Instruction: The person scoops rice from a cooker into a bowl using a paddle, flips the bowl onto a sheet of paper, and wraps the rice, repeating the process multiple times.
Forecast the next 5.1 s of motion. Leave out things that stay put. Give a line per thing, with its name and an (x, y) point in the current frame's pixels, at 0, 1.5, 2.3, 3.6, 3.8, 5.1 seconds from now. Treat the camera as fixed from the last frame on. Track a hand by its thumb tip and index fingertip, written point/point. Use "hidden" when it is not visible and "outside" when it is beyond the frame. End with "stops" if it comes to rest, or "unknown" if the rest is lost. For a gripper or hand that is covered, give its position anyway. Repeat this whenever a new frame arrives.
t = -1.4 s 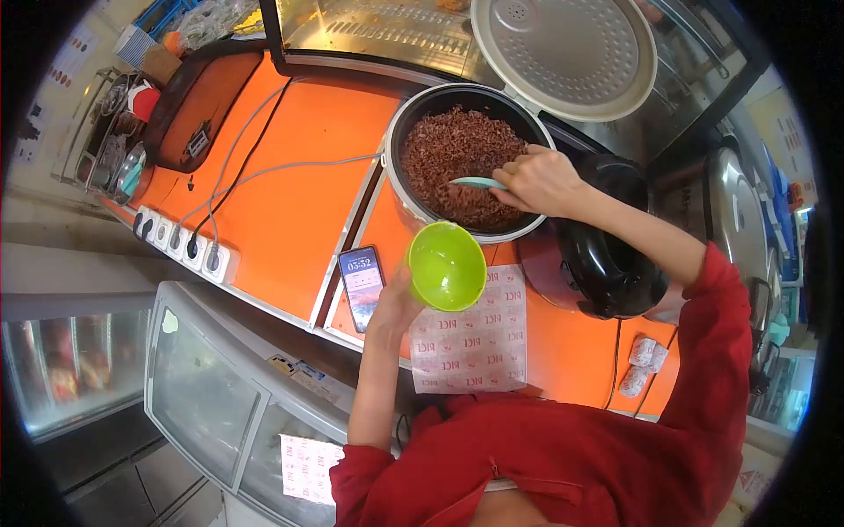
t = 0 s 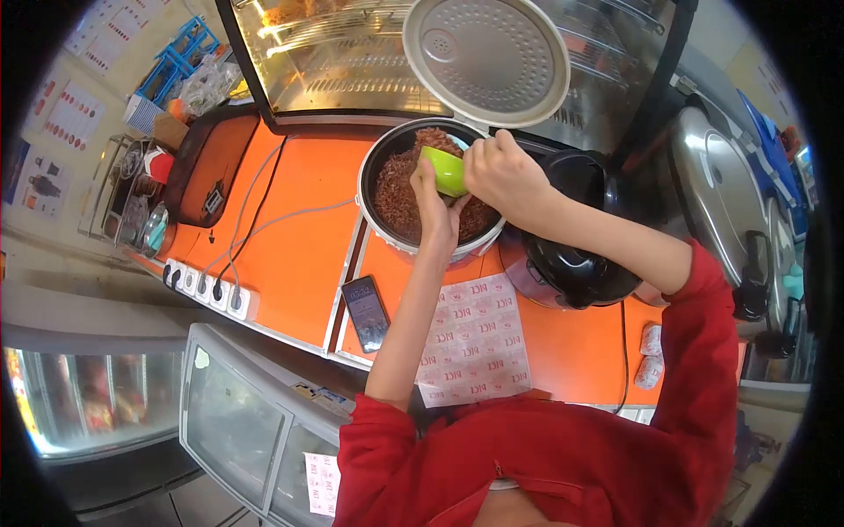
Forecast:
green plastic bowl: (444, 173) (420, 176) (417, 174) (380, 257) (379, 256) (436, 189)
light blue rice paddle: (460, 144) (457, 113) (440, 144) (438, 205) (447, 196) (445, 159)
left hand: (418, 157)/(436, 155) (384, 158)/(425, 147) (376, 153)/(421, 142) (342, 247)/(381, 227) (341, 244)/(374, 225) (398, 164)/(433, 151)
right hand: (491, 164)/(494, 158) (486, 109)/(489, 104) (477, 141)/(481, 127) (451, 203)/(449, 191) (454, 191)/(457, 183) (481, 174)/(464, 156)

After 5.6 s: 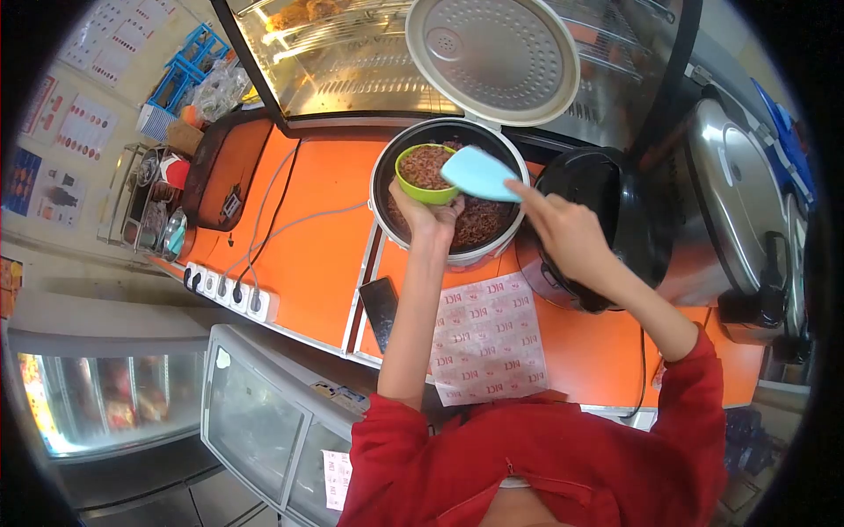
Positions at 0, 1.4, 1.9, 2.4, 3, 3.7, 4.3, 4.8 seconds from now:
green plastic bowl: (429, 175) (361, 246) (367, 247) (414, 194) (457, 182) (431, 175) (420, 173) (487, 356)
light blue rice paddle: (488, 178) (455, 209) (454, 199) (467, 131) (478, 147) (460, 170) (464, 136) (476, 205)
left hand: (393, 168)/(425, 151) (343, 243)/(370, 229) (343, 243)/(373, 228) (378, 189)/(413, 177) (416, 163)/(459, 158) (395, 167)/(432, 152) (384, 165)/(423, 152) (447, 330)/(462, 311)
right hand: (529, 208)/(512, 176) (461, 205)/(474, 186) (462, 199)/(476, 183) (478, 134)/(500, 122) (518, 164)/(498, 141) (498, 197)/(482, 171) (499, 154)/(486, 140) (505, 307)/(472, 304)

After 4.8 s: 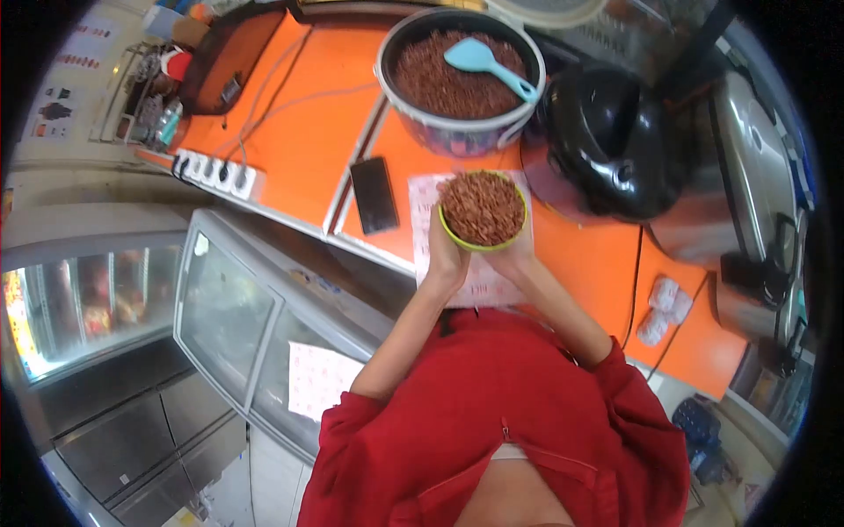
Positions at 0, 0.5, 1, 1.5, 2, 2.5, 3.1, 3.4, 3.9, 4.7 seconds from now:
green plastic bowl: (483, 211) (465, 235) (463, 244) (484, 244) (585, 280) stops
white wrapping paper with red RICE print: (472, 250) (472, 250) (472, 250) (472, 250) (477, 242) (475, 246) (471, 252) (475, 253) (476, 253) (474, 233)
left hand: (439, 192)/(458, 179) (407, 242)/(401, 225) (450, 190)/(447, 173) (445, 179)/(444, 175) (443, 190)/(444, 184) (441, 201)/(437, 198) (408, 215)/(401, 211) (469, 243)/(475, 223) (480, 251)/(480, 229) (442, 227)/(443, 212)
right hand: (506, 180)/(470, 171) (459, 227)/(467, 208) (453, 242)/(458, 214) (486, 257)/(488, 218) (530, 245)/(533, 217) (492, 193)/(479, 186) (474, 260)/(462, 244) (489, 297)/(474, 278) (505, 276)/(509, 270) (507, 220)/(504, 205)

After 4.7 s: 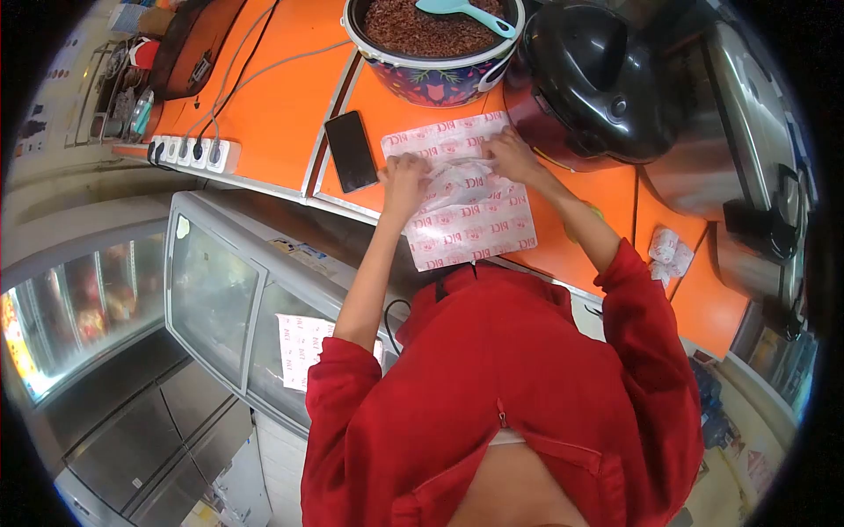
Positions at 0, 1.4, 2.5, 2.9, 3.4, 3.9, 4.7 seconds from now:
white wrapping paper with red RICE print: (460, 184) (466, 203) (466, 198) (462, 177) (461, 188) (460, 181) (563, 272)
left hand: (424, 177)/(424, 161) (462, 220)/(461, 172) (451, 197)/(456, 176) (432, 174)/(429, 159) (438, 211)/(440, 189) (435, 180)/(432, 155) (576, 261)/(616, 209)
right hand: (493, 166)/(489, 151) (496, 241)/(482, 218) (494, 194)/(483, 179) (497, 152)/(485, 139) (507, 191)/(492, 175) (484, 173)/(482, 162) (588, 285)/(578, 247)

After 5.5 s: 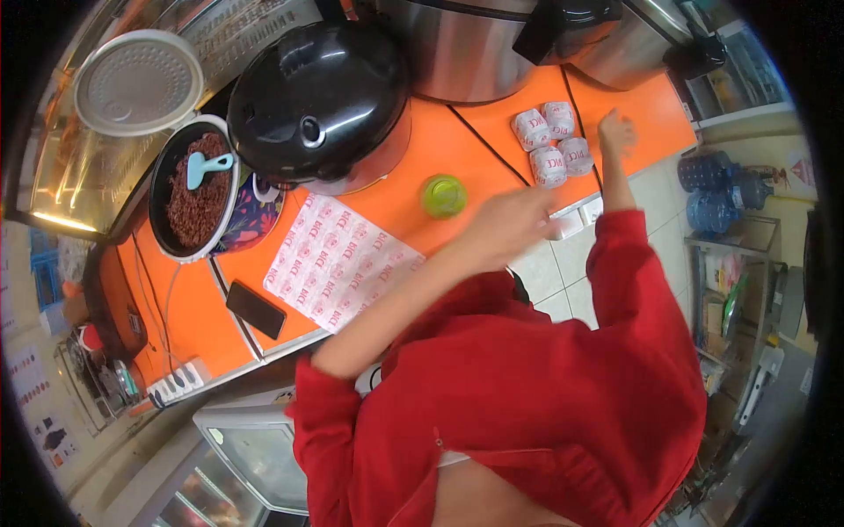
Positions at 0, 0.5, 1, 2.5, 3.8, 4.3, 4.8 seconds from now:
green plastic bowl: (443, 196) (443, 196) (426, 201) (216, 273) (227, 259) (225, 276) (210, 270)
light blue rice paddle: (204, 166) (204, 166) (204, 166) (191, 148) (180, 167) (161, 187) (187, 190)
left hand: (560, 231)/(543, 208) (619, 374)/(608, 387) (335, 282)/(347, 263) (208, 305)/(190, 266) (212, 294)/(205, 258) (213, 307)/(206, 274) (194, 309)/(195, 268)
right hand: (608, 107)/(622, 116) (641, 13)/(656, 26) (417, 232)/(405, 184) (181, 144)/(182, 133) (186, 156)/(187, 151) (160, 171)/(159, 168) (186, 176)/(188, 170)

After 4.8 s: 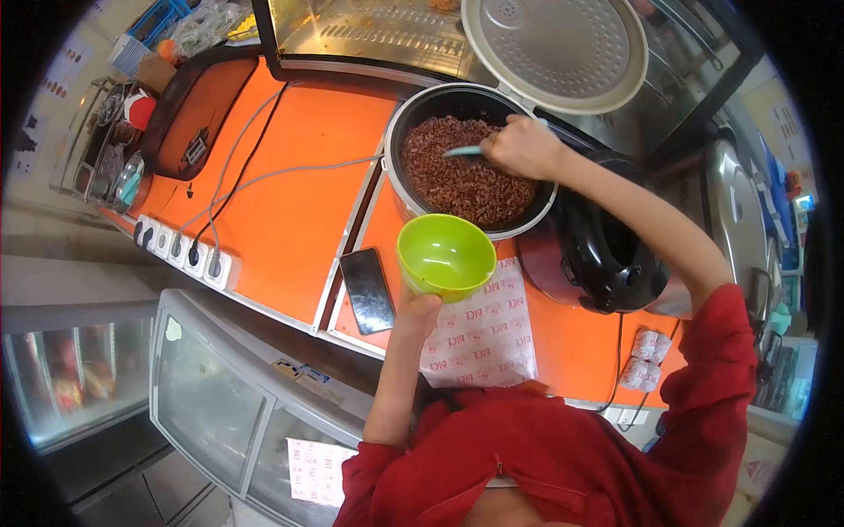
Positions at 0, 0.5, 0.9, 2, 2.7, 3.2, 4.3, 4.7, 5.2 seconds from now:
green plastic bowl: (446, 257) (425, 262) (427, 257) (487, 158) (478, 147) (438, 141) (413, 266) (428, 257) (425, 245)
light blue rice paddle: (468, 152) (497, 154) (498, 170) (536, 118) (560, 136) (559, 144) (479, 159) (470, 168) (495, 140)
left hand: (434, 294)/(431, 236) (411, 297)/(409, 237) (413, 289)/(411, 231) (512, 179)/(460, 133) (507, 172)/(452, 123) (476, 173)/(428, 116) (425, 315)/(404, 215) (429, 306)/(419, 227) (444, 291)/(419, 205)
right hand: (496, 151)/(502, 148) (512, 147)/(520, 134) (503, 174)/(513, 163) (552, 142)/(563, 134) (584, 144)/(567, 137) (573, 143)/(578, 145) (486, 153)/(498, 140) (471, 170)/(485, 159) (498, 140)/(516, 139)

